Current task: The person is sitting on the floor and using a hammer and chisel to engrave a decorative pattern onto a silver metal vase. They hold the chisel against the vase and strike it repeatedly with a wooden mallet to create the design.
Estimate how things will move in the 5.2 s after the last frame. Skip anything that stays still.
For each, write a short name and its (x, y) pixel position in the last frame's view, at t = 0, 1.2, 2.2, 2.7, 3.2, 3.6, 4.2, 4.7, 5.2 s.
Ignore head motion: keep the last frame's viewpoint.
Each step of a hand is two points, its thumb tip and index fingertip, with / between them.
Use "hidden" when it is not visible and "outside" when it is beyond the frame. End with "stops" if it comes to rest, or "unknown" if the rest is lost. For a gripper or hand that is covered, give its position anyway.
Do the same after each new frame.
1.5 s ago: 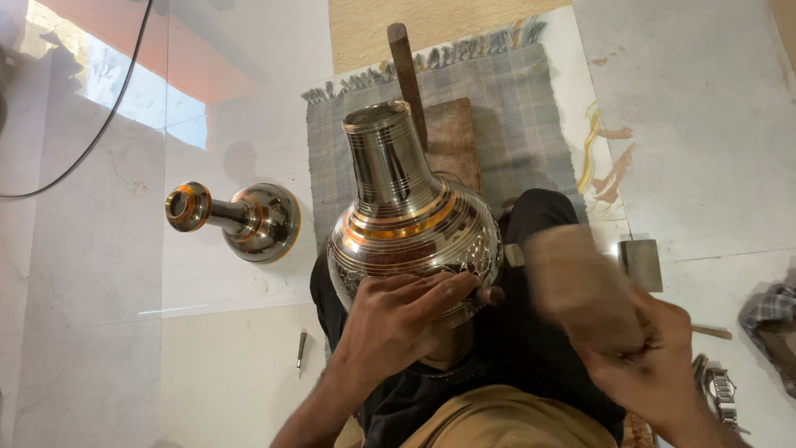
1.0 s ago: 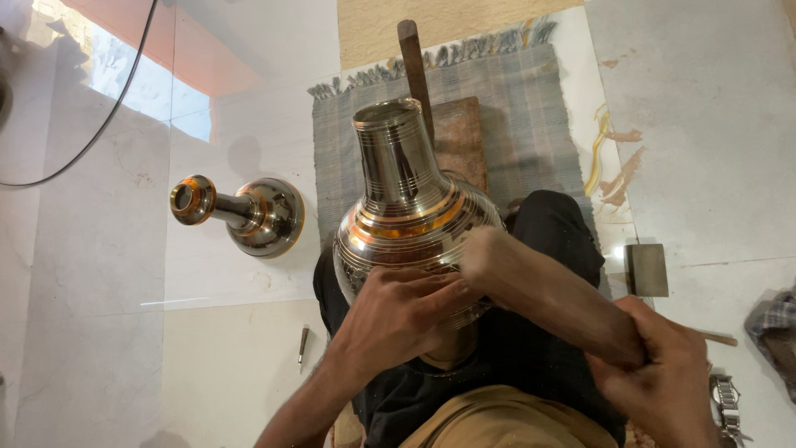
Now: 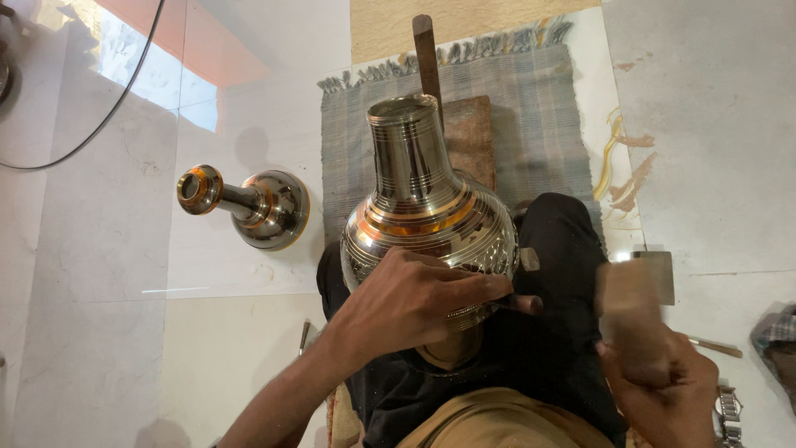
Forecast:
wooden mallet stick: (634, 324) (611, 321) (698, 327) (629, 318) (629, 321) (622, 316) (633, 307) (684, 324) (671, 316)
left hand: (450, 310)/(506, 283) (451, 303)/(503, 280) (457, 307)/(501, 278) (451, 304)/(499, 283) (448, 301)/(507, 284) (447, 299)/(508, 282) (435, 300)/(503, 282) (431, 294)/(504, 286) (421, 304)/(493, 278)
right hand: (603, 361)/(615, 346) (625, 366)/(640, 344) (627, 347)/(639, 340) (623, 351)/(632, 326) (626, 355)/(633, 331) (621, 351)/(640, 335) (641, 351)/(649, 325) (632, 357)/(650, 326) (608, 366)/(627, 352)

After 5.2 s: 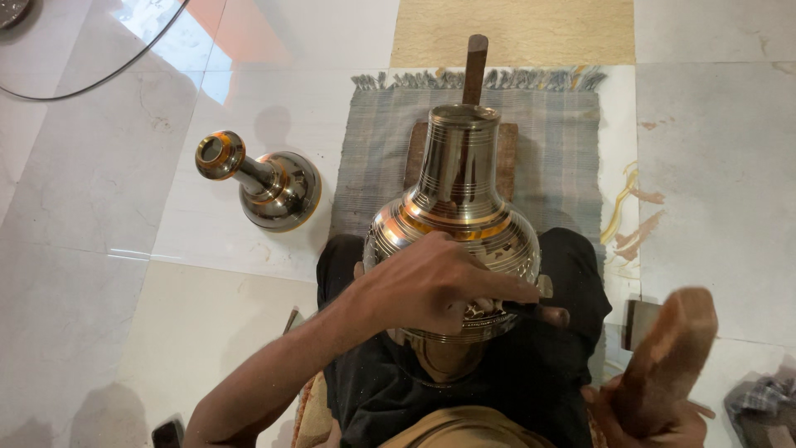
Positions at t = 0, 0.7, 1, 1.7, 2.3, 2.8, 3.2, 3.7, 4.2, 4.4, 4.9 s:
wooden mallet stick: (665, 361) (623, 333) (599, 339) (716, 383) (651, 365) (726, 376) (641, 355) (632, 353) (634, 354) (607, 343) (598, 342)
dark-handled engraving chisel: (532, 311) (542, 307) (543, 302) (538, 301) (540, 304) (539, 304) (538, 305) (538, 304) (539, 304) (534, 302) (532, 269)
left hand: (451, 303)/(533, 291) (466, 289)/(547, 290) (463, 291)/(548, 286) (457, 303)/(543, 290) (455, 300)/(541, 286) (466, 303)/(546, 289) (456, 295)/(544, 287) (457, 291)/(543, 283) (461, 293)/(545, 284) (479, 300)/(554, 289) (484, 288)/(525, 247)
right hand: (598, 398)/(617, 388) (574, 389)/(594, 370) (572, 392)/(592, 372) (618, 382)/(636, 373) (613, 383)/(626, 368) (632, 376)/(646, 370) (626, 382)/(642, 373) (620, 386)/(632, 371) (614, 379)/(626, 371) (614, 377)/(634, 364) (560, 389)/(573, 379)

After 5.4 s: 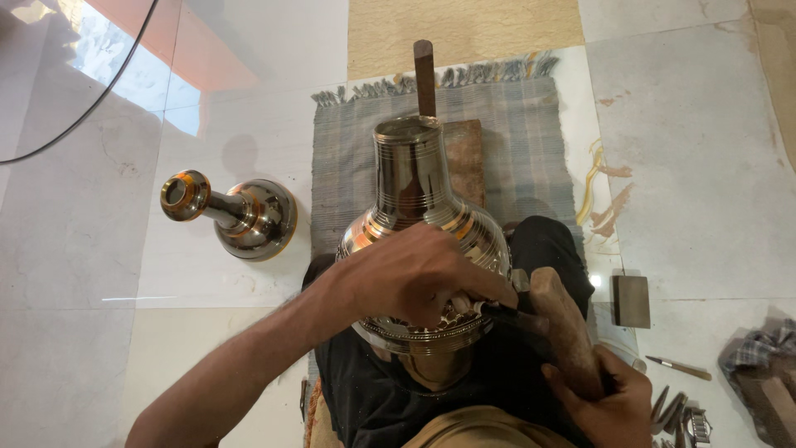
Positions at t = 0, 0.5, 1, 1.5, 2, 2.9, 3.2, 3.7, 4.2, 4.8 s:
wooden mallet stick: (566, 331) (579, 356) (625, 380) (562, 343) (570, 357) (654, 408) (592, 354) (543, 312) (653, 319) (585, 331)
dark-handled engraving chisel: (512, 317) (513, 322) (513, 323) (518, 319) (518, 318) (517, 321) (517, 275) (511, 294) stops
left hand: (442, 290)/(512, 297) (444, 299)/(517, 301) (460, 301)/(521, 305) (474, 294)/(526, 299) (462, 294)/(521, 298) (463, 290)/(523, 300) (464, 280)/(529, 268) (442, 312)/(500, 273) (443, 312)/(495, 271) (453, 311)/(506, 277)
right hand: (550, 377)/(571, 360) (566, 365)/(584, 362) (569, 365)/(587, 365) (547, 376)/(564, 364) (556, 365)/(573, 357) (560, 358)/(578, 363) (546, 367)/(556, 371) (547, 349)/(561, 331) (592, 335)/(606, 327) (584, 373)/(597, 336)

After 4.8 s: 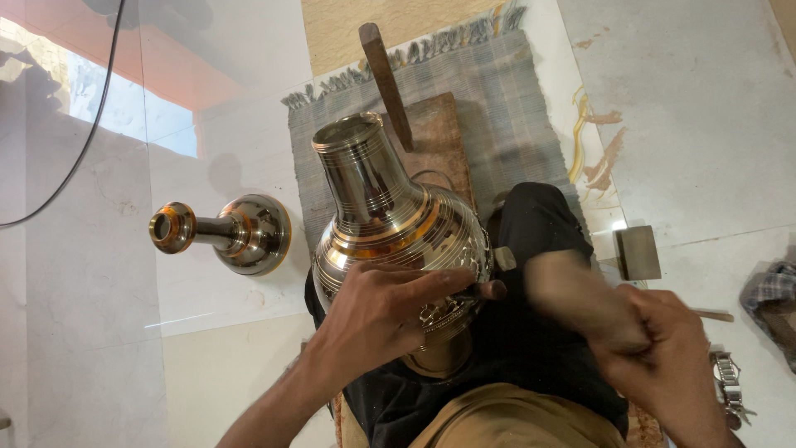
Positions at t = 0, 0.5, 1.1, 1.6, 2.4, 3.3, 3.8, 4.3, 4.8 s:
wooden mallet stick: (587, 302) (549, 292) (619, 323) (633, 342) (524, 299) (537, 294) (571, 287) (574, 291) (673, 280)
dark-handled engraving chisel: (479, 291) (484, 297) (483, 302) (485, 308) (469, 269) (469, 277) (468, 281) stops
left hand: (427, 314)/(472, 273) (412, 314)/(474, 274) (412, 310)/(477, 284) (420, 309)/(476, 289) (409, 311)/(450, 255) (411, 324)/(448, 262) (411, 323)/(455, 263) stops
right hand: (592, 346)/(600, 306) (573, 341)/(581, 310) (584, 344)/(596, 324) (579, 344)/(591, 324) (528, 337)/(548, 312) (578, 321)/(585, 289) (579, 315)/(589, 294) (570, 317)/(578, 297) (581, 306)/(593, 288)

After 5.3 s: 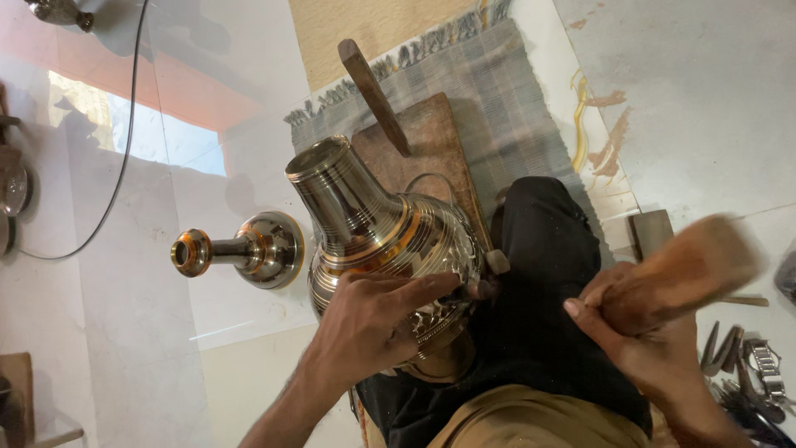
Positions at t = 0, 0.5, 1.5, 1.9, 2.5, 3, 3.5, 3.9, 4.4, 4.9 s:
wooden mallet stick: (679, 276) (550, 300) (558, 297) (585, 314) (549, 288) (400, 278) (292, 318) (264, 334) (283, 320) (246, 316)
dark-handled engraving chisel: (469, 292) (464, 294) (469, 290) (301, 310) (328, 332) (339, 323) hidden hidden hidden hidden
left hand: (405, 327)/(453, 276) (400, 322)/(458, 276) (396, 295)/(459, 271) (329, 324)/(305, 294) (344, 335)/(320, 315) (350, 335)/(315, 310) (351, 338)/(316, 307) (350, 341)/(315, 308) (346, 332)/(319, 308) (347, 330)/(342, 315)
right hand: (578, 312)/(588, 296) (574, 323)/(585, 301) (572, 339)/(580, 319) (547, 375)/(559, 350) (525, 355)/(538, 329) (480, 343)/(467, 278) (419, 331)/(396, 295) (353, 344)/(329, 280) (394, 323)/(368, 277) (384, 330)/(354, 281)

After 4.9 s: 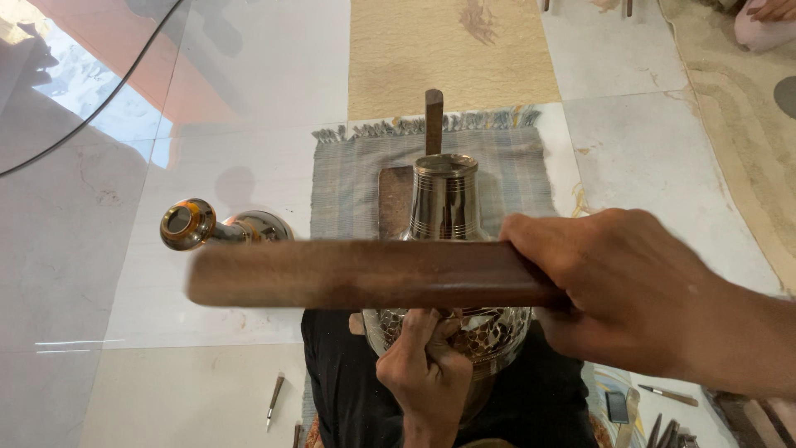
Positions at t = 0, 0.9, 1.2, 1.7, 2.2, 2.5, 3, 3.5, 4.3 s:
wooden mallet stick: (379, 274) (434, 279) (411, 245) (491, 208) (429, 261) (422, 266) (434, 283) (440, 277) (458, 296)
dark-handled engraving chisel: hidden hidden (454, 303) (420, 319) (437, 317) (438, 317) (439, 328) (438, 324) hidden
left hand: (431, 321)/(439, 303) (429, 318)/(440, 287) (429, 322)/(443, 290) (435, 331)/(417, 300) (419, 348)/(414, 300) (419, 346)/(413, 306) (423, 350)/(419, 308) (416, 344)/(419, 306) (418, 344)/(427, 309)
right hand: (555, 307)/(534, 262) (578, 310)/(566, 272) (573, 314)/(568, 286) (532, 334)/(537, 291) (550, 317)/(527, 250) (558, 307)/(546, 266) (588, 324)/(561, 279) (573, 320)/(549, 270) (578, 310)/(551, 266)

